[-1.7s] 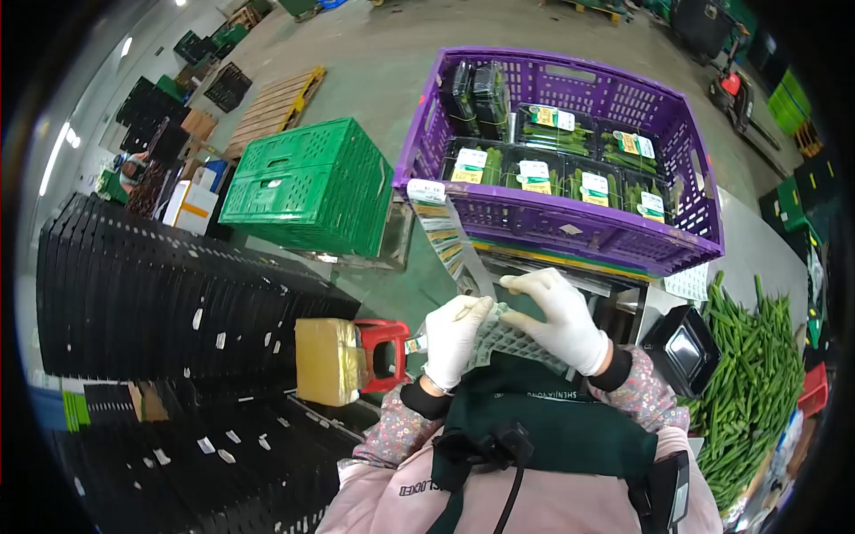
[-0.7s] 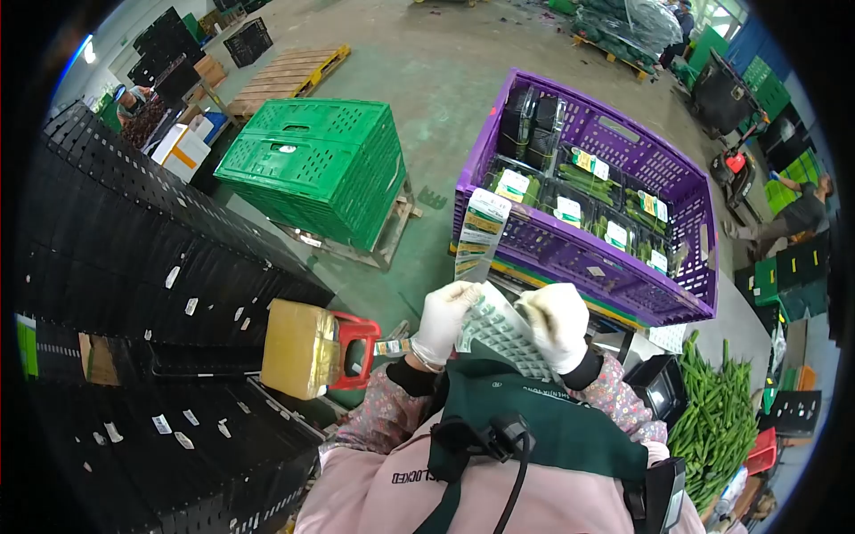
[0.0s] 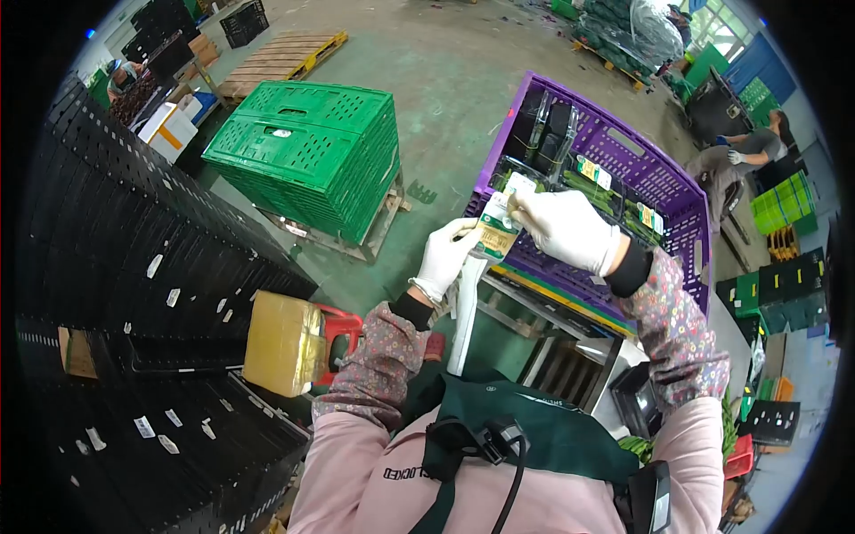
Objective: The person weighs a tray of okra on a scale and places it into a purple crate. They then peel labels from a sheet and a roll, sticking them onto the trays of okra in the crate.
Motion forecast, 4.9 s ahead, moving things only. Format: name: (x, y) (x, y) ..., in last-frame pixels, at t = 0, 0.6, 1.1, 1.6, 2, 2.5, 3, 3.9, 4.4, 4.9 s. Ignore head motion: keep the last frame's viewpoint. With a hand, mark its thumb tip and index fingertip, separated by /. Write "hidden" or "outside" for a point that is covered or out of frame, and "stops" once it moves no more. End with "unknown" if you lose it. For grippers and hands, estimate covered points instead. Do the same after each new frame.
white sheet of small green stickers: (465, 314) (452, 313) (423, 353) (415, 373) (418, 373) (413, 304) (479, 297) (503, 339) (472, 317) (501, 324)
long strip of green and yellow product labels: (496, 236) (494, 244) (475, 276) (462, 298) (464, 302) (484, 255) stops
left hand: (478, 235)/(478, 223) (475, 234)/(479, 226) (455, 291)/(462, 286) (443, 309)/(450, 298) (443, 308)/(449, 294) (341, 262)/(345, 249) (380, 276)/(398, 264) (459, 339)/(453, 314) (442, 342)/(447, 320) (436, 355)/(442, 347)
right hand: (520, 217)/(523, 211) (484, 212)/(482, 199) (478, 248)/(469, 237) (447, 284)/(437, 278) (439, 274)/(429, 269) (467, 334)/(472, 301) (529, 324)/(519, 321) (551, 356)/(559, 343) (466, 341)/(463, 325) (466, 362)/(461, 349)

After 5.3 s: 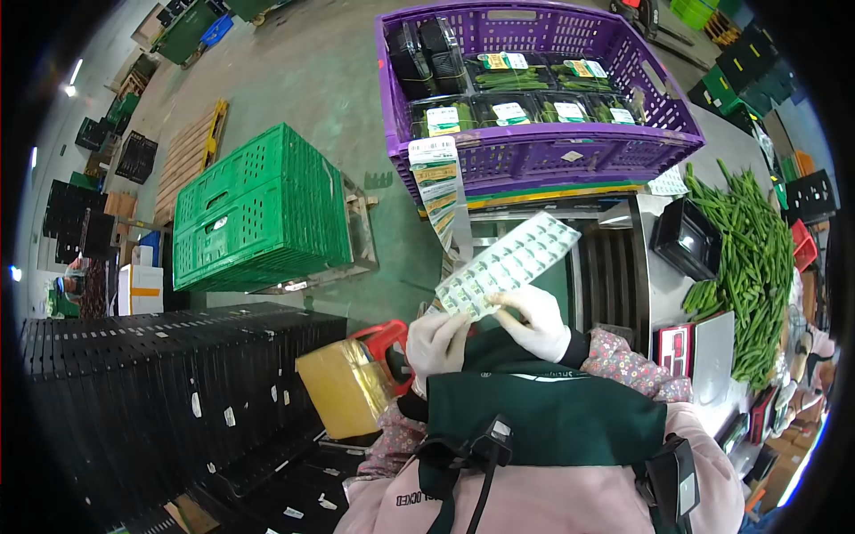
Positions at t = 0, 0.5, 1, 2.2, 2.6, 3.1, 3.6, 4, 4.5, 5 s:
white sheet of small green stickers: (509, 266) (480, 318) (481, 327) (437, 312) (435, 331) (457, 312) (403, 385) (397, 411) (386, 428) (381, 456)
long strip of green and yellow product labels: (442, 203) (442, 203) (442, 203) (442, 203) (442, 222) (436, 220) (361, 340) (353, 382) (350, 386) (319, 432)
left hand: (464, 323)/(460, 316) (459, 299)/(461, 295) (467, 300)/(466, 295) (430, 247)/(419, 231) (435, 254)/(438, 250) (439, 241)/(434, 234) (393, 307)/(399, 297) (384, 336)/(389, 323) (386, 357)/(390, 349) (368, 395)/(370, 377)
right hand: (496, 311)/(491, 304) (497, 301)/(499, 290) (478, 299)/(475, 289) (556, 259)/(546, 259) (534, 259)/(527, 262) (489, 261)/(488, 265) (404, 293)/(405, 285) (386, 329)/(382, 321) (384, 325)/(389, 309) (351, 353)/(349, 335)

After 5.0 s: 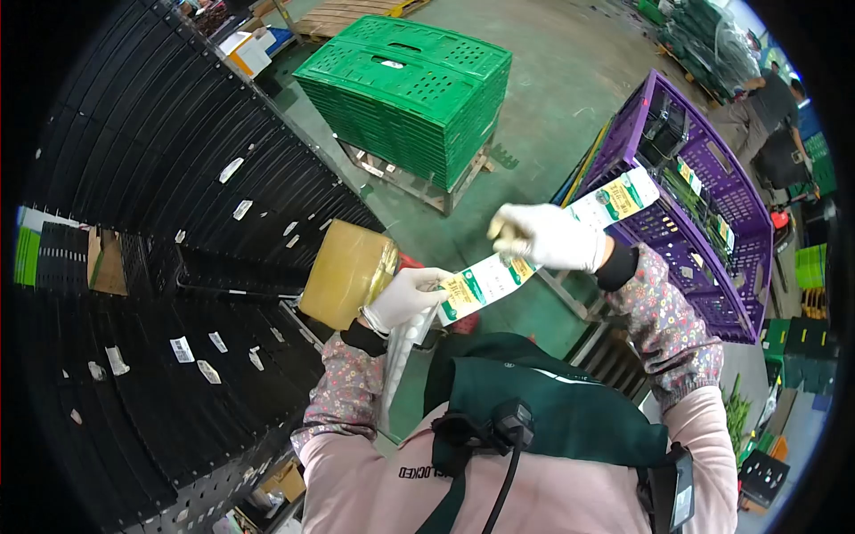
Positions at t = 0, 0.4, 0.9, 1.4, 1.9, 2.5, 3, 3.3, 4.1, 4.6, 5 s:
white sheet of small green stickers: (401, 358) (392, 368) (383, 367) (393, 374) (386, 386) (457, 278) (458, 265) (524, 260) (633, 294) (625, 318) (636, 312)
long strip of green and yellow product labels: (489, 280) (463, 298) (472, 291) (482, 302) (472, 319) (471, 207) (532, 187) (548, 185) (607, 232) (661, 251) (667, 242)
left hand: (448, 295)/(459, 283) (438, 295)/(447, 279) (434, 311)/(439, 303) (441, 307)/(452, 294) (433, 313)/(451, 298) (392, 213)/(398, 216) (452, 182)/(453, 189) (481, 172)/(490, 175) (565, 210)/(573, 207) (607, 263)/(611, 236) (609, 268)/(614, 238)
right hand: (500, 249)/(503, 235) (464, 282)/(457, 271) (487, 273)/(492, 258) (489, 274)/(477, 259) (467, 301)/(454, 289) (496, 306)/(504, 275) (560, 284)/(554, 278) (560, 295)/(539, 305) (660, 326)/(650, 321) (654, 340)/(646, 333) (660, 338)/(651, 332)

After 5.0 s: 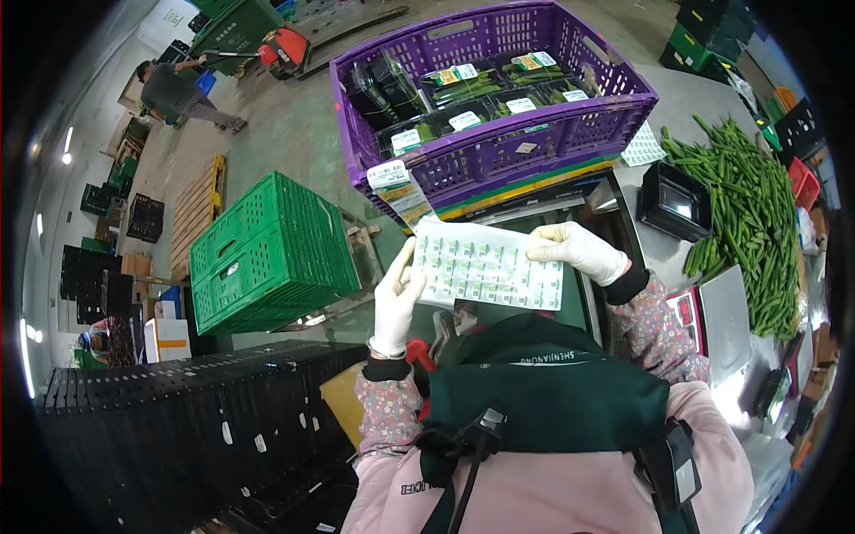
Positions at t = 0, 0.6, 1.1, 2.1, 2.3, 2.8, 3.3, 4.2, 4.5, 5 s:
white sheet of small green stickers: (488, 266) (481, 220) (460, 277) (473, 307) (472, 309) (478, 319) (480, 335) (447, 354) (425, 355) (353, 391)
long strip of green and yellow product labels: (414, 214) (422, 235) (426, 240) (420, 249) (419, 250) (420, 258) (423, 265) (425, 286) (423, 283) (419, 251)
left hand: (424, 273)/(411, 241) (444, 259)/(451, 249) (445, 276)/(443, 282) (449, 298)/(449, 275) (448, 297)/(448, 276) (445, 301)/(445, 292) (453, 306)/(451, 300) (428, 328)/(427, 323) (401, 334)/(404, 329) (346, 340)/(347, 310)
right hand: (532, 256)/(525, 256) (512, 258)/(510, 250) (509, 243)/(507, 230) (497, 275)/(492, 258) (494, 274)/(494, 267) (498, 282)/(494, 272) (491, 299)/(466, 288) (461, 267)/(462, 291) (434, 270)/(435, 286) (437, 211)/(467, 251)

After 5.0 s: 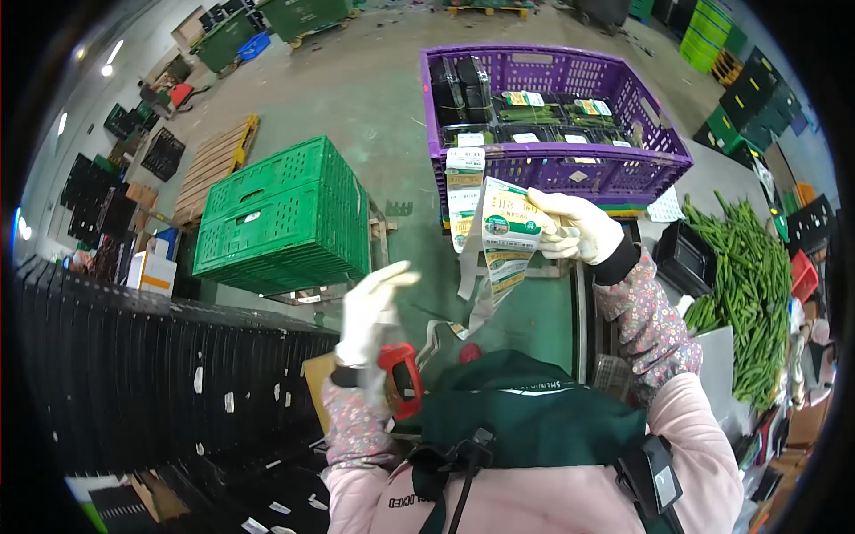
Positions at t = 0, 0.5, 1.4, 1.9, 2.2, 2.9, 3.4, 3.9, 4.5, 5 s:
white sheet of small green stickers: (385, 350) (553, 367) (546, 393) (523, 380) (514, 394) (531, 407) (535, 409) (546, 411) (542, 390) (520, 389)
long strip of green and yellow product labels: (509, 218) (549, 287) (576, 307) (549, 290) (549, 300) (559, 324) (573, 318) (602, 314) (562, 328) (570, 334)
left hand: (395, 294)/(402, 266) (549, 313)/(547, 298) (567, 345)/(566, 322) (533, 326)/(534, 319) (533, 349)/(537, 334) (550, 351)/(551, 315) (553, 354)/(558, 320) (564, 358)/(562, 343) (555, 342)/(552, 330) (532, 335)/(538, 319)
right hand: (533, 189)/(553, 227) (612, 258)/(595, 279) (599, 300)/(602, 309) (585, 268)/(578, 279) (581, 286)/(576, 292) (575, 330)/(576, 316) (585, 319)/(585, 308) (624, 305)/(607, 295) (578, 331)/(573, 325) (600, 314)/(592, 321)

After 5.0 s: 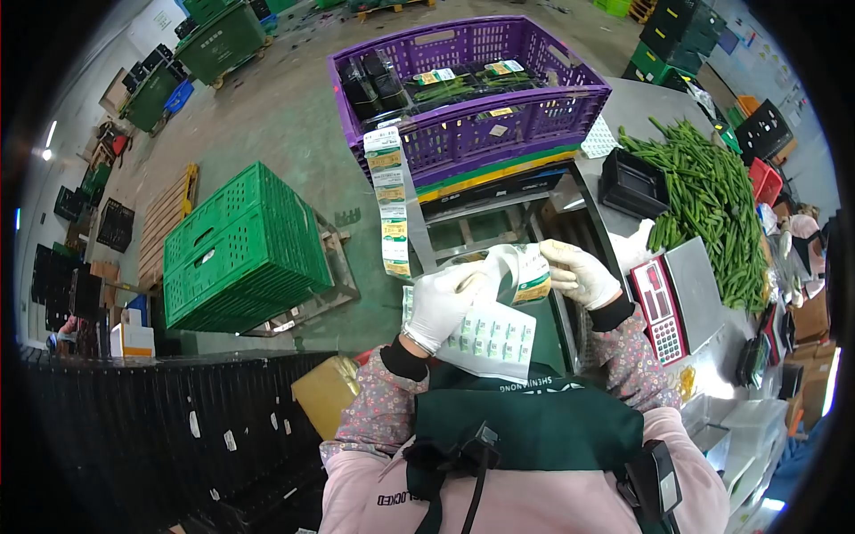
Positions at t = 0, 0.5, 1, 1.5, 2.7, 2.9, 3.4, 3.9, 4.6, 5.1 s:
white sheet of small green stickers: (486, 338) (487, 344) (483, 356) (430, 350) (491, 330) (492, 324) (410, 308) (441, 305) (372, 376) (435, 338)
long strip of green and yellow product labels: (521, 271) (513, 273) (459, 263) (457, 241) (450, 226) (445, 225) (465, 241) (431, 247) (458, 246) (438, 243)
short piece of label strip: hidden hidden hidden hidden hidden hidden hidden hidden (453, 347) (485, 293)
left hand: (482, 281)/(484, 264) (478, 287)/(483, 270) (473, 306)/(485, 292) (455, 313)/(452, 295) (469, 275)/(450, 248) (466, 267)/(455, 249) (420, 278)/(439, 274) (430, 287)/(448, 282) (405, 340)/(429, 330) (458, 295)/(475, 294)
right hand: (547, 245)/(542, 254) (545, 250)/(541, 260) (482, 277)/(497, 258) (499, 253)/(494, 244) (492, 230)/(485, 221) (493, 230)/(485, 220) (491, 252)/(485, 243) (488, 268)/(481, 257) (520, 261)/(531, 261) (482, 289)/(487, 298)

